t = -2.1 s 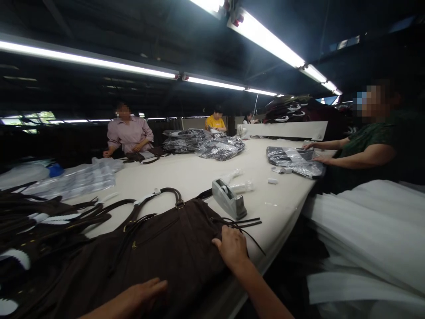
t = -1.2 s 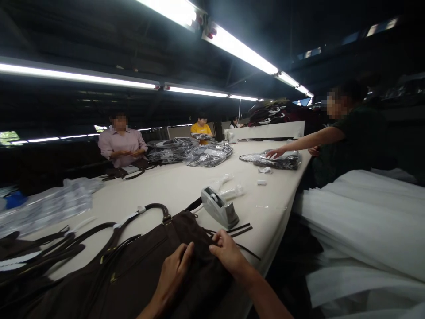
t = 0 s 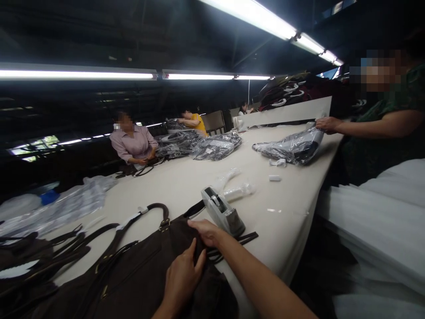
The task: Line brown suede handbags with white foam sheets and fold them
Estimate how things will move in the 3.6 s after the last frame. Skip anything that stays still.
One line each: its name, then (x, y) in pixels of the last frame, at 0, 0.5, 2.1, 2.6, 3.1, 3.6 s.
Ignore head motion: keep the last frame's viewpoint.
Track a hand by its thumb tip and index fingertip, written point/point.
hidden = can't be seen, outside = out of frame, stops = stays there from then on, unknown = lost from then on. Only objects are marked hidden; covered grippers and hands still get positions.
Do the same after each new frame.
brown suede handbag: (139, 279) (138, 277) (137, 289) (135, 299) (133, 302) (130, 297)
left hand: (202, 251)/(196, 239) (196, 253)/(194, 242) (200, 253)/(198, 234) (203, 258)/(200, 236) (223, 278)/(216, 242) (222, 296)/(220, 253)
right hand: (187, 223)/(187, 232) (180, 217)/(179, 223) (229, 240)/(217, 235) (208, 276)/(206, 265) unknown

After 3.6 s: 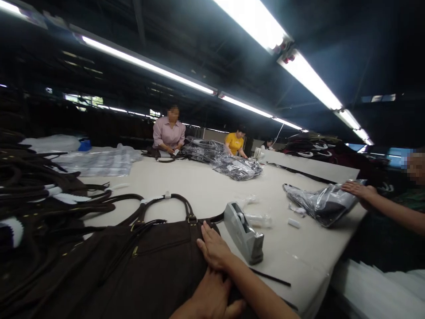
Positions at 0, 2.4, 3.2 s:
brown suede handbag: (156, 270) outside (152, 299)
left hand: (246, 311)/(244, 269) outside unknown
right hand: (198, 240)/(202, 227) (95, 274)/(77, 291) (102, 283)/(81, 279)

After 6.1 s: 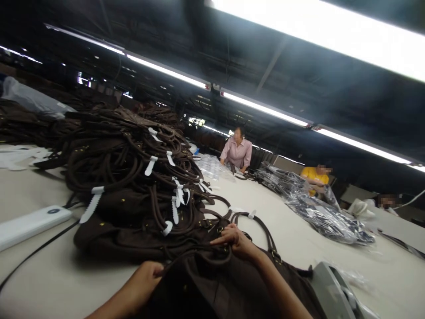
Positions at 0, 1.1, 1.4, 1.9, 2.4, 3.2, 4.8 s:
brown suede handbag: (229, 288) (224, 279) (226, 279) (229, 290) (222, 289) (232, 299) (240, 302)
left hand: (181, 281)/(167, 293) (163, 220)/(159, 232) (182, 278)/(179, 256) unknown
right hand: (222, 243)/(210, 244) (211, 259)/(197, 249) (208, 256)/(197, 245) (210, 245)/(204, 251) (200, 260)/(204, 257) (198, 263)/(204, 258) (189, 245)/(198, 241)

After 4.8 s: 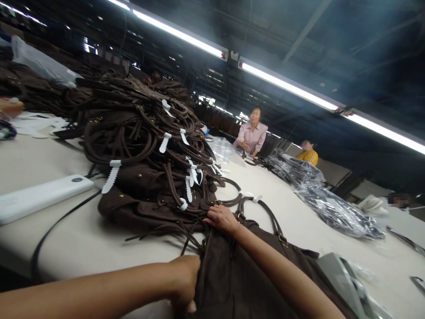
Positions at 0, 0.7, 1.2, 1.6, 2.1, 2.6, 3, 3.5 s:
brown suede handbag: (252, 279) (258, 294) (258, 296) (238, 270) (243, 270) (236, 268) stops
left hand: (195, 318)/(193, 290) (202, 296)/(197, 283) (199, 284)/(203, 284) (190, 238)/(189, 230) (214, 256)/(209, 251) (214, 251)/(204, 264) (195, 261)/(201, 260) (208, 252)/(199, 260)
right hand: (203, 221)/(210, 219) (211, 212)/(213, 215) (221, 240)/(215, 230) (227, 232)/(232, 226) (232, 239)/(229, 239) (217, 239)/(220, 239) (222, 241)/(222, 242) (216, 240)/(219, 240)

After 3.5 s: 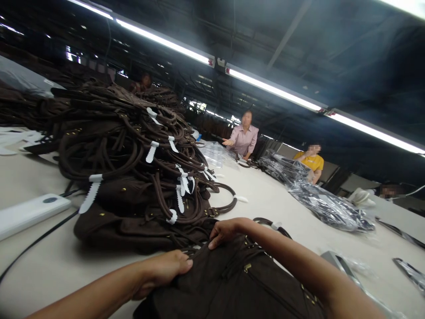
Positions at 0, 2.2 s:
brown suede handbag: (232, 285) (234, 315)
left hand: (202, 268)/(193, 278) (204, 274)/(203, 301)
right hand: (211, 252)/(215, 252) (204, 258)/(206, 249)

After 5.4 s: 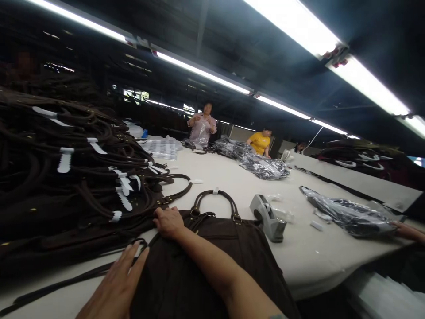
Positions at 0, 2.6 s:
brown suede handbag: (209, 270) (214, 227)
left hand: (128, 287)/(144, 255) (224, 248)/(229, 230)
right hand: (152, 223)/(155, 217) (263, 221)/(259, 227)

